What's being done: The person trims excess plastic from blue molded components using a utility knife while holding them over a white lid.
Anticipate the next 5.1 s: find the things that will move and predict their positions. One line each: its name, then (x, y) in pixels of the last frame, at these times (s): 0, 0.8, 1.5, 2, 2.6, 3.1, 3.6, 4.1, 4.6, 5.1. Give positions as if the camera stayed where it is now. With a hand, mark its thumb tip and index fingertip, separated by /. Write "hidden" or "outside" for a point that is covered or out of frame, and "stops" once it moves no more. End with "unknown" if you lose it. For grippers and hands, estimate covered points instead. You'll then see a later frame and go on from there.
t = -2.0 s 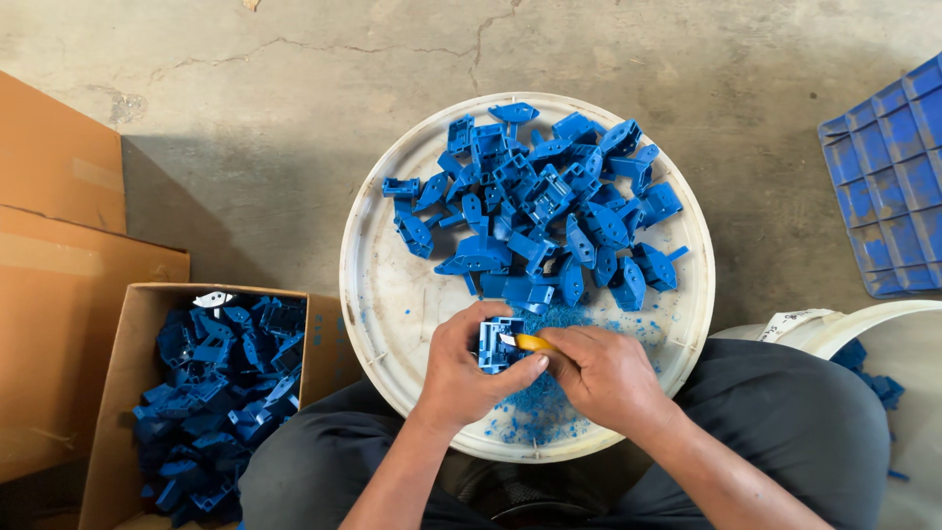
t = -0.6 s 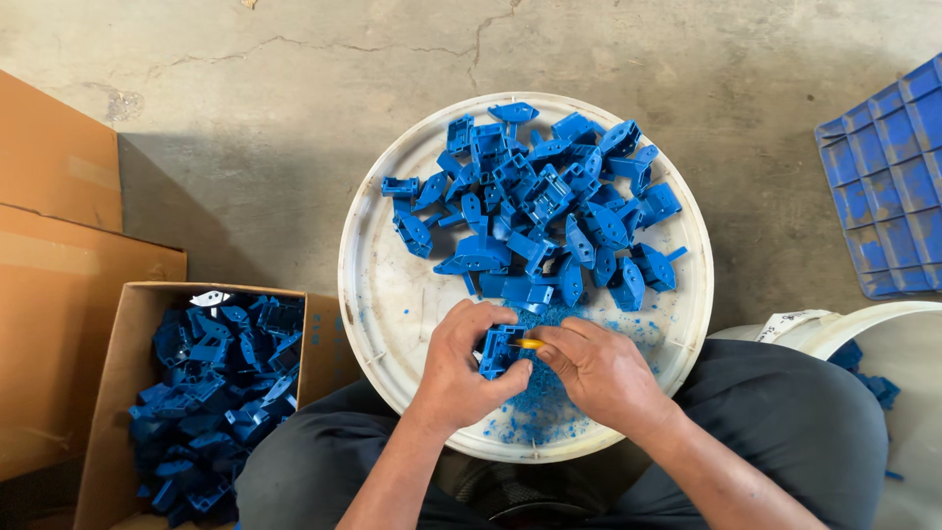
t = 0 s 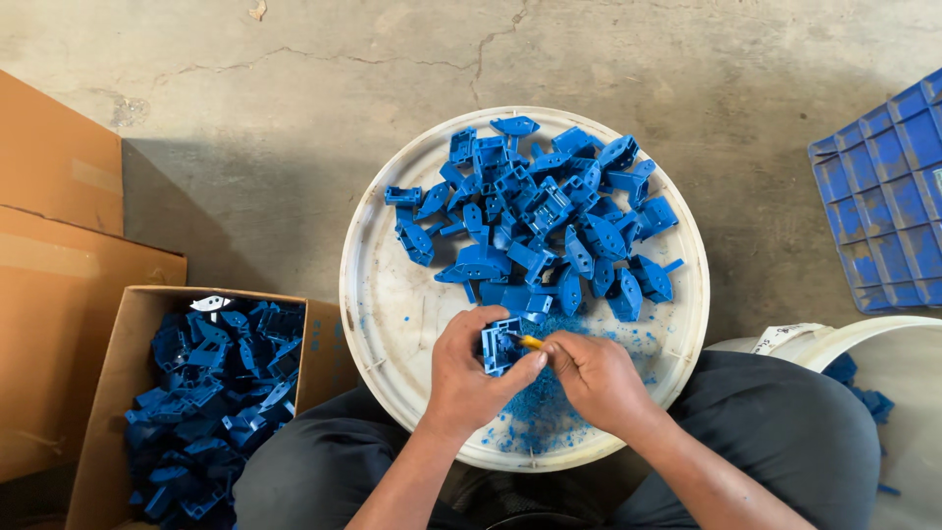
left hand: (540, 358)/(507, 318) (547, 361)/(514, 325) (543, 360)/(508, 316) (540, 361)/(508, 316) (539, 369)/(511, 321) (538, 367)/(511, 321) (532, 368)/(513, 325) (532, 367)/(513, 325) (532, 369)/(513, 328) (525, 373)/(513, 333)
right hand: (545, 345)/(543, 348) (550, 355)/(544, 355) (544, 356)/(540, 338) (544, 354)/(539, 338) (552, 362)/(535, 332) (547, 362)/(535, 332) (544, 363)/(535, 333) stops

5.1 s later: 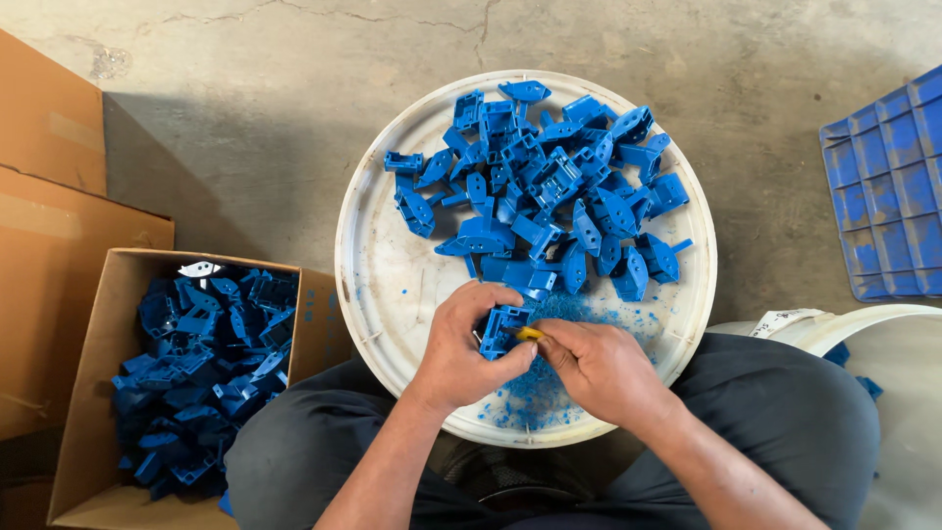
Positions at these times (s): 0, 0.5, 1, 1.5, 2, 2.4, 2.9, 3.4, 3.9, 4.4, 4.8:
yellow utility knife: (530, 334) (526, 341) (536, 343) (534, 345) (539, 333) (535, 345) (579, 299) (562, 353) (641, 375) (630, 377) (623, 394)
blue molded plastic component: (502, 331) (502, 333) (504, 335) (504, 337) (501, 331) (505, 338) (472, 340) (527, 372) (589, 396) (557, 380) (557, 387)
left hand: (527, 349)/(516, 308) (525, 358)/(522, 314) (527, 368)/(525, 318) (537, 375)/(525, 322) (535, 363)/(522, 311) (539, 374)/(520, 313) (484, 359)/(463, 322) (540, 409)/(511, 350) (596, 421)/(575, 351) (553, 364)/(564, 336) (555, 370)/(566, 344)
right hand: (540, 344)/(535, 332) (534, 346)/(528, 339) (541, 357)/(542, 326) (541, 359)/(539, 329) (544, 346)/(542, 327) (547, 351)/(542, 339) (592, 311)/(576, 305) (540, 372)/(540, 353) (628, 400)/(605, 378) (639, 392)/(609, 365) (612, 410)/(607, 384)

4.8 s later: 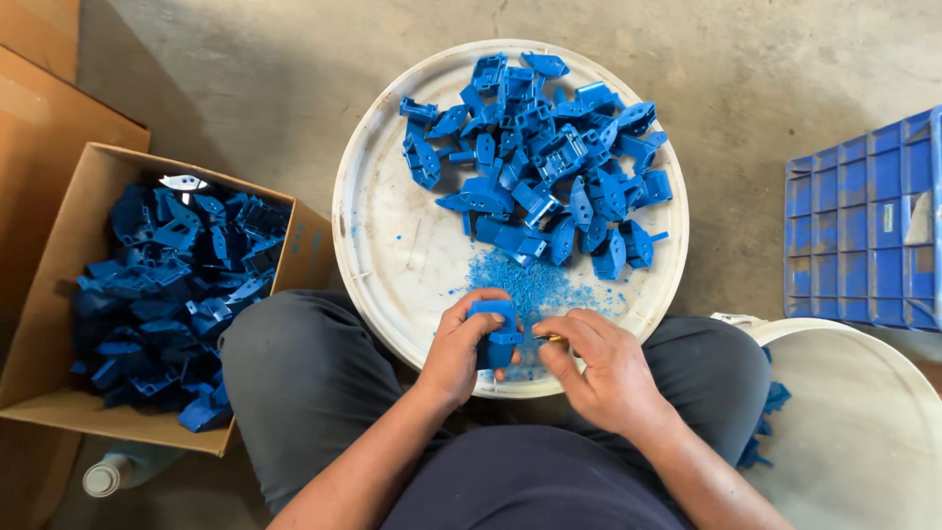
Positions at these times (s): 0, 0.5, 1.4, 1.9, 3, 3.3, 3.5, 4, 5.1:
yellow utility knife: (552, 339) (540, 334) (540, 330) (535, 332) (547, 341) (605, 274) (637, 275) (572, 310) (519, 326)
blue molded plastic component: (495, 334) (496, 331) (480, 311) (478, 321) (319, 305) hidden hidden hidden hidden
blue molded plastic component: (609, 256) (609, 256) (609, 256) (609, 256) (609, 256) (609, 256) (600, 242) (537, 299) (484, 342)
left hand: (495, 318)/(508, 298) (501, 320)/(509, 307) (488, 312)/(482, 279) (495, 319)/(484, 286) (332, 293)/(285, 279) (149, 271)/(102, 280) (419, 307)/(386, 264) (507, 312)/(506, 277) (493, 293)/(474, 324)
right hand: (540, 352)/(540, 329) (502, 354)/(536, 337) (501, 361)/(537, 340) (498, 350)/(535, 338) (520, 354)/(536, 346) (581, 276)/(598, 264) (589, 248)/(612, 230) (548, 317)/(561, 295) (476, 386)/(508, 323)

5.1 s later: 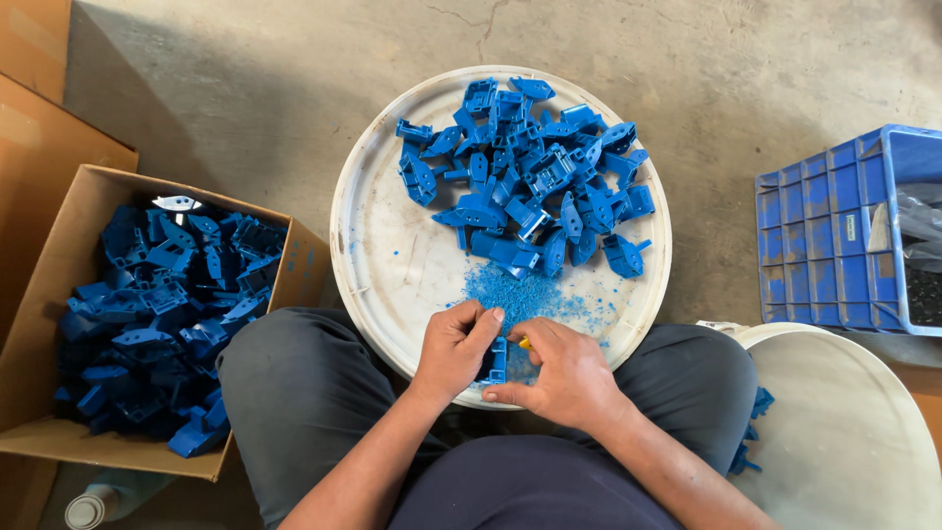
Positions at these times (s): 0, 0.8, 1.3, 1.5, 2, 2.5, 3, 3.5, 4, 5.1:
yellow utility knife: (524, 343) (517, 358) (516, 375) (517, 363) (519, 329) (518, 333) (518, 343) (527, 328) stops
blue molded plastic component: (493, 358) (491, 359) (490, 355) (491, 346) (491, 339) (494, 345) (493, 345) (502, 336) (497, 334) (495, 320)
left hand: (498, 312)/(479, 343) (497, 312)/(476, 343) (491, 309)/(481, 338) (481, 295)/(481, 322) (469, 298)/(494, 318) (474, 301)/(500, 323) (477, 303)/(492, 330) (466, 302)/(489, 318) (474, 302)/(478, 336) (488, 322)/(485, 314)
right hand: (484, 401)/(513, 341) (482, 396)/(521, 364) (480, 388)/(523, 380) (490, 373)/(522, 369) (486, 359)/(518, 333) (481, 360)/(516, 336) (487, 357)/(527, 357) (493, 355)/(528, 330) (491, 355)/(526, 338) (489, 347)/(527, 341)

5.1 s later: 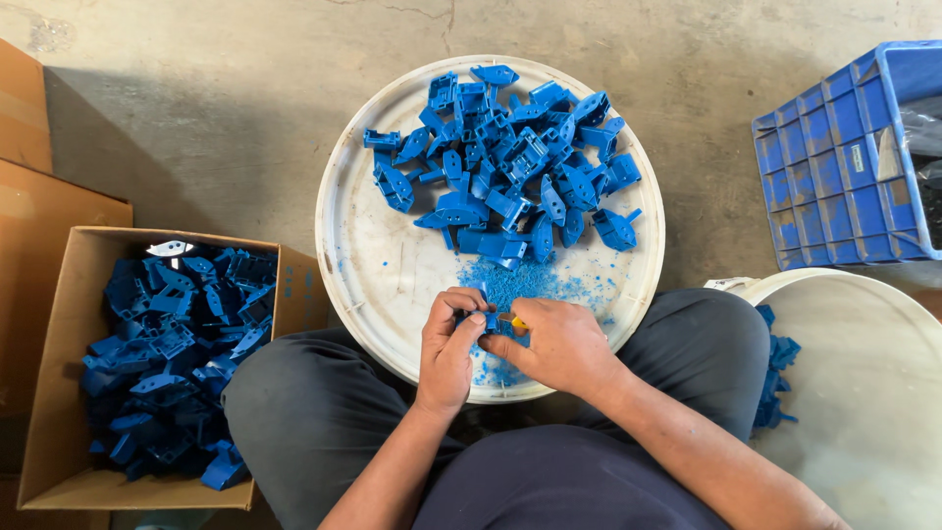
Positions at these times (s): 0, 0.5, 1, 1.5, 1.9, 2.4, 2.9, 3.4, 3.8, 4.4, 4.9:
yellow utility knife: (518, 324) (518, 330) (518, 319) (509, 327) (507, 330) (507, 343) (506, 331) (507, 329) (506, 340) (511, 348) (516, 325)
left hand: (480, 321)/(475, 313) (482, 321)/(477, 314) (468, 298)/(478, 311) (474, 301)/(481, 319) (475, 300)/(481, 319) (472, 293)/(476, 317) (474, 292)/(477, 315) (473, 292)/(476, 315) (470, 291)/(474, 314) (460, 289)/(468, 309) (446, 298)/(451, 301)
right hand: (485, 345)/(524, 332) (488, 343)/(528, 341) (485, 371)/(514, 320) (479, 386)/(511, 328) (481, 382)/(508, 331) (479, 374)/(510, 347) (479, 374)/(511, 333) (476, 375)/(509, 331) (473, 375)/(509, 342) (478, 373)/(519, 350) (483, 348)/(519, 331)

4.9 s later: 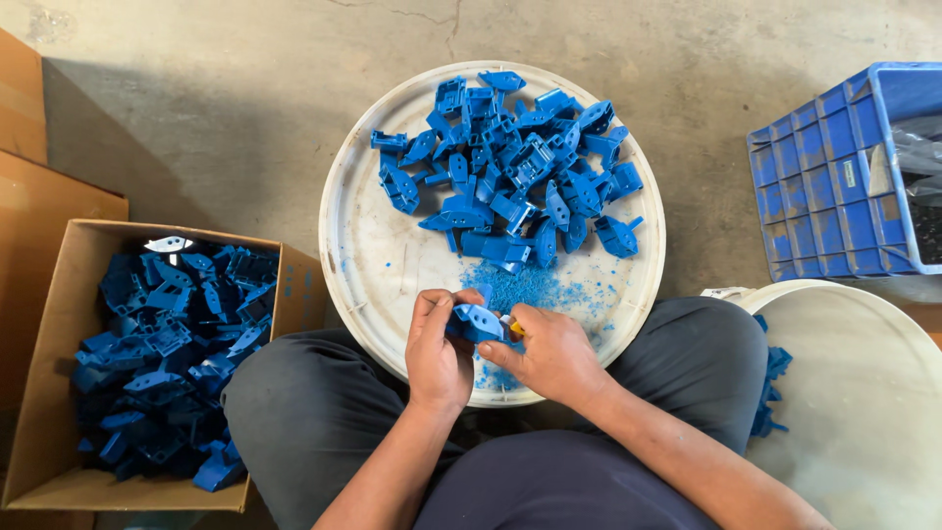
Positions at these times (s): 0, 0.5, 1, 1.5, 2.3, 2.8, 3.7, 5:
yellow utility knife: (515, 328) (516, 335) (516, 334) hidden hidden (517, 328) (510, 327) (535, 325)
left hand: (446, 300)/(451, 302) (447, 303)/(452, 305) (445, 303)/(452, 304) (432, 292)/(447, 291) (461, 295)/(471, 307) (448, 288)/(463, 296) (471, 298)/(465, 304) (486, 296)/(471, 313)
right hand: (481, 351)/(518, 334) (483, 347)/(517, 340) (483, 344)/(515, 337) (509, 324)/(512, 341) (489, 311)/(505, 312) (490, 360)/(504, 323) (480, 355)/(512, 331) (480, 372)/(503, 329)

